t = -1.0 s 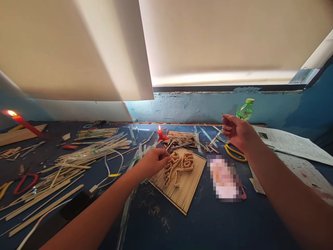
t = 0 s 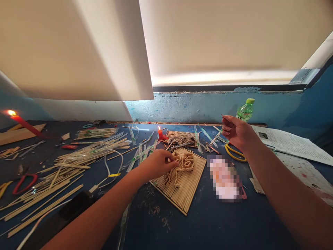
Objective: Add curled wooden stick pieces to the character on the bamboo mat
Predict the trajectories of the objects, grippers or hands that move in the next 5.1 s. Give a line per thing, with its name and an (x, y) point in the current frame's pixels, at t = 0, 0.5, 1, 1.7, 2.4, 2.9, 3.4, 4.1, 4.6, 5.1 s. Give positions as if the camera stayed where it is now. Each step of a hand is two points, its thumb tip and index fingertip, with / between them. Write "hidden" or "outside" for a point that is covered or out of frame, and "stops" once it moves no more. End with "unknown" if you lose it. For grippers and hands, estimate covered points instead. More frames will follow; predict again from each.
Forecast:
short thin stick: (224, 117) (224, 117) (224, 117) (222, 117) (220, 120) (219, 120) (217, 121) (217, 122) stops
left hand: (179, 162)/(174, 167) (189, 153)/(183, 156) (193, 148)/(190, 145) (170, 121)/(173, 128) (163, 157)/(161, 160) (146, 141)/(140, 148) unknown
right hand: (225, 117)/(225, 118) (225, 117)/(225, 118) (225, 117)/(226, 118) (223, 118)/(225, 119) (221, 120)/(223, 120) (220, 121)/(221, 122) (219, 121)/(220, 123) (218, 122)/(218, 124) stops

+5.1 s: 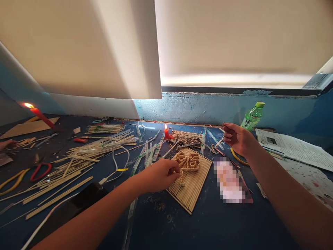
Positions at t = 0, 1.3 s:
left hand: (184, 175)/(180, 178) (159, 145)/(155, 149)

